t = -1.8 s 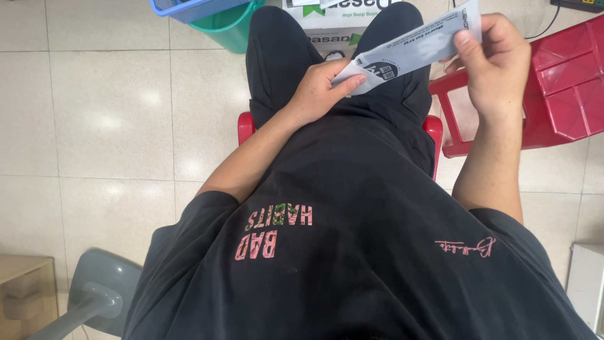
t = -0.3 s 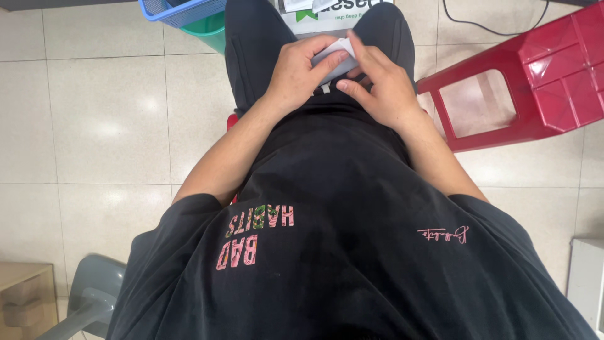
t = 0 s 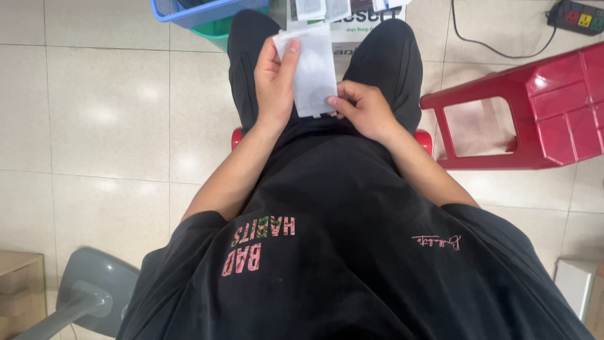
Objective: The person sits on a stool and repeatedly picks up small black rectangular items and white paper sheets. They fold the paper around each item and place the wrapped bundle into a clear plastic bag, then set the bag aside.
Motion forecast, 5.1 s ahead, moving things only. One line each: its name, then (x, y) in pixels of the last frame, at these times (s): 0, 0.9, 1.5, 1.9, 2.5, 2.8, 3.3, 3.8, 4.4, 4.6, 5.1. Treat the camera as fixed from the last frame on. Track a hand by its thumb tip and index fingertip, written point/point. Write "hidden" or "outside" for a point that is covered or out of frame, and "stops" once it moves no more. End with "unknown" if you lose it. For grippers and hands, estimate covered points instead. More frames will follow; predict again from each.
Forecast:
white paper sleeve: (311, 71) outside outside stops
white paper sleeve: (310, 8) (310, 8) outside (323, 27) (321, 73) (326, 76) (331, 80) (329, 71) (333, 71) (329, 71) (333, 65)
printed clear plastic bag: hidden hidden hidden hidden (335, 13) (353, 21) (344, 36) (342, 36) (349, 35) (351, 28) (336, 29)
black screen protector: hidden hidden hidden hidden hidden (353, 21) (344, 36) (342, 36) (350, 34) (369, 18) (351, 32)
left hand: (296, 48)/(300, 49) (289, 37)/(285, 29) (290, 37)/(286, 34) (287, 17)/(278, 23) (350, 47)/(342, 52) (349, 50)/(349, 58) (340, 12)/(364, 37) (351, 38)/(354, 37) (366, 37)/(360, 37) (359, 38)/(353, 38) (352, 12)/(363, 29)
right hand: (331, 103)/(331, 104) outside outside (333, 26)/(336, 28) (336, 22)/(339, 13) outside/(372, 1) (361, 4)/(359, 10) (364, 7)/(366, 7) (369, 8)/(371, 8) outside outside

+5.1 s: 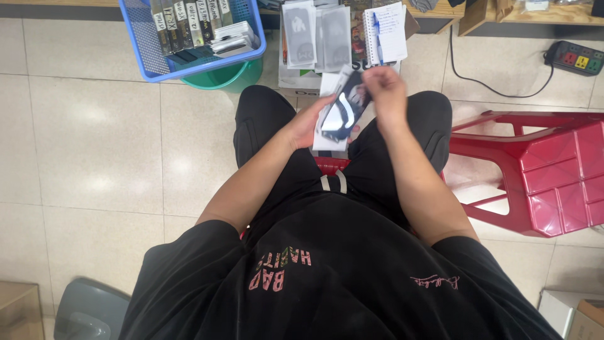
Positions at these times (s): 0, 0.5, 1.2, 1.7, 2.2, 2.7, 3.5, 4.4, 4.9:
white paper sleeve: (328, 113) (293, 79) (273, 74) (306, 73) (308, 77) (284, 72) (279, 74) (308, 93) (274, 71)
printed clear plastic bag: (331, 111) (303, 66) (288, 57) (322, 51) (320, 52) (293, 47) hidden (308, 90) (295, 100)
black screen protector: (346, 106) (316, 92) (300, 91) (326, 86) (325, 85) (308, 78) (303, 77) (320, 72) (299, 86)
left hand: (347, 101)/(358, 110) (301, 80)/(320, 93) (283, 75)/(300, 77) (315, 81)/(329, 81) (318, 84)/(325, 83) (297, 74)/(313, 77) (291, 74)/(306, 76) (315, 84)/(321, 80) (284, 74)/(318, 75)
right hand: (364, 77)/(366, 75) (298, 138)/(306, 100) (303, 128)/(313, 91) (314, 112)/(321, 72) (318, 108)/(326, 67) (309, 115)/(319, 76) (306, 119)/(316, 79) (335, 99)/(329, 80) (300, 134)/(298, 102)

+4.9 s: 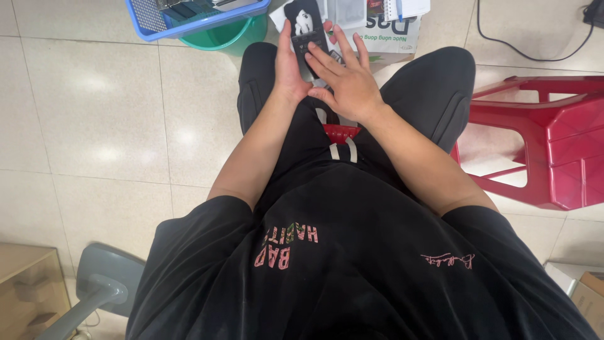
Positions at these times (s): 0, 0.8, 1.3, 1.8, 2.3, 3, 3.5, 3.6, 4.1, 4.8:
white paper sleeve: (278, 19) (256, 87) (275, 90) (300, 92) (319, 133) (327, 163) (337, 170) (339, 166) (345, 171) (345, 178)
printed clear plastic bag: (303, 55) (277, 75) (296, 79) (320, 85) (327, 135) (330, 164) (343, 164) (344, 161) (351, 165) (353, 166)
black screen protector: (308, 38) (292, 112) (307, 121) (323, 128) (350, 147) (461, 164) (424, 186) (415, 183) (404, 179) (403, 184)
left hand: (290, 23)/(329, 24) (253, 92)/(303, 90) (277, 95)/(312, 101) (298, 107)/(327, 95) (344, 151)/(353, 132) (344, 180)/(344, 161) (347, 179)/(347, 151) (349, 179)/(345, 148) (356, 184)/(353, 149) (355, 185)/(355, 153)
right hand: (308, 95)/(305, 58) (309, 160)/(310, 120) (305, 180)/(304, 123) (307, 179)/(307, 124) (337, 162)/(364, 115) (461, 195)/(479, 161) (460, 193)/(474, 191) (448, 188)/(464, 188) (434, 183)/(446, 183) (433, 186)/(440, 185)

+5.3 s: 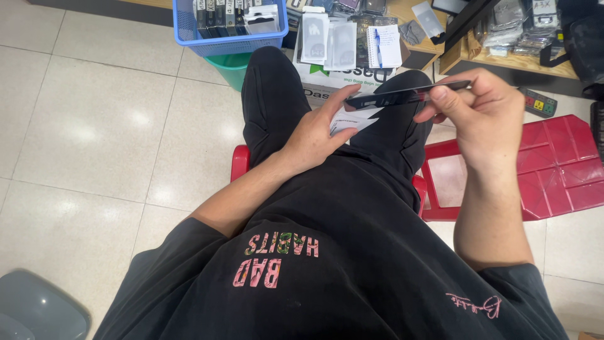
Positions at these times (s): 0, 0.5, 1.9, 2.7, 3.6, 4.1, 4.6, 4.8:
white paper sleeve: (351, 124) (348, 122) (343, 117) (343, 115) (347, 114) (339, 115) (334, 113) (345, 115)
printed clear plastic bag: (358, 115) (356, 111) (353, 105) (353, 106) (349, 110) (343, 110) (408, 91) (399, 81)
black screen protector: (406, 95) (400, 98) (400, 97) (393, 100) (349, 116) (378, 103) (408, 91) (399, 81)
left hand: (357, 135)/(359, 90) (354, 134)/(357, 90) (352, 127)/(352, 81) (351, 127)/(349, 82) (354, 126)/(348, 87) (346, 132)/(343, 91) (335, 117)/(338, 123) (343, 127)/(345, 119)
right hand: (435, 90)/(437, 91) (428, 94)/(429, 98) (426, 92)/(430, 96) (413, 95)/(420, 97) (343, 130)/(365, 119) (337, 150)/(358, 101) (446, 84)/(457, 80) (494, 76)/(472, 71)

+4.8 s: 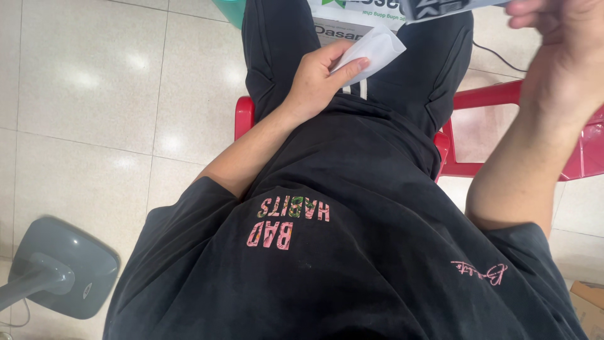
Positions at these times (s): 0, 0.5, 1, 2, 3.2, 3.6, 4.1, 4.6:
white paper sleeve: (370, 53) (361, 59) (361, 61) (348, 40) (347, 40) (352, 23) outside outside
printed clear plastic bag: (444, 6) (425, 20) (421, 18) outside outside hidden hidden hidden
black screen protector: (444, 6) (425, 20) (421, 18) outside outside hidden hidden hidden
left hand: (367, 69)/(370, 59) (360, 61)/(366, 50) (363, 33)/(347, 63) outside outside outside outside outside
right hand: outside outside (490, 6)/outside outside outside outside outside outside

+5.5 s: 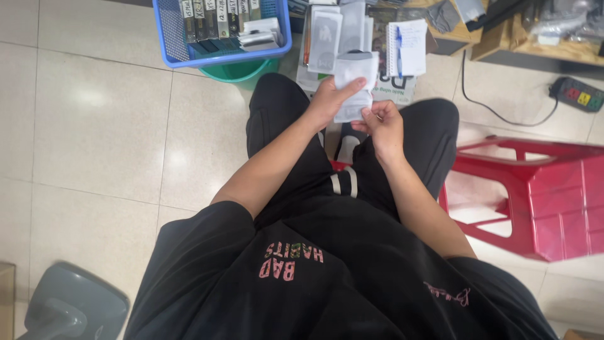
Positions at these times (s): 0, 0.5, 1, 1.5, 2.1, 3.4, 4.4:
white paper sleeve: (354, 87) (360, 158) (353, 156) (353, 178) (343, 180) (285, 125) (341, 141)
printed clear plastic bag: hidden (365, 162) (434, 147) (373, 199) (357, 190) (339, 142) (367, 156)
black screen protector: hidden hidden (434, 147) (375, 198) (428, 182) (322, 172) (359, 200)
left hand: (376, 87)/(373, 81) (368, 185)/(372, 166) (350, 190)/(368, 166) (367, 224)/(382, 205) (355, 219)/(370, 187) (292, 154)/(348, 166) (329, 208)/(345, 160)
right hand: (368, 112)/(371, 112) (382, 137)/(386, 140) (500, 108)/(519, 110) (396, 178)/(402, 177) (483, 153)/(485, 165) (320, 269)/(324, 206) (336, 258)/(345, 178)

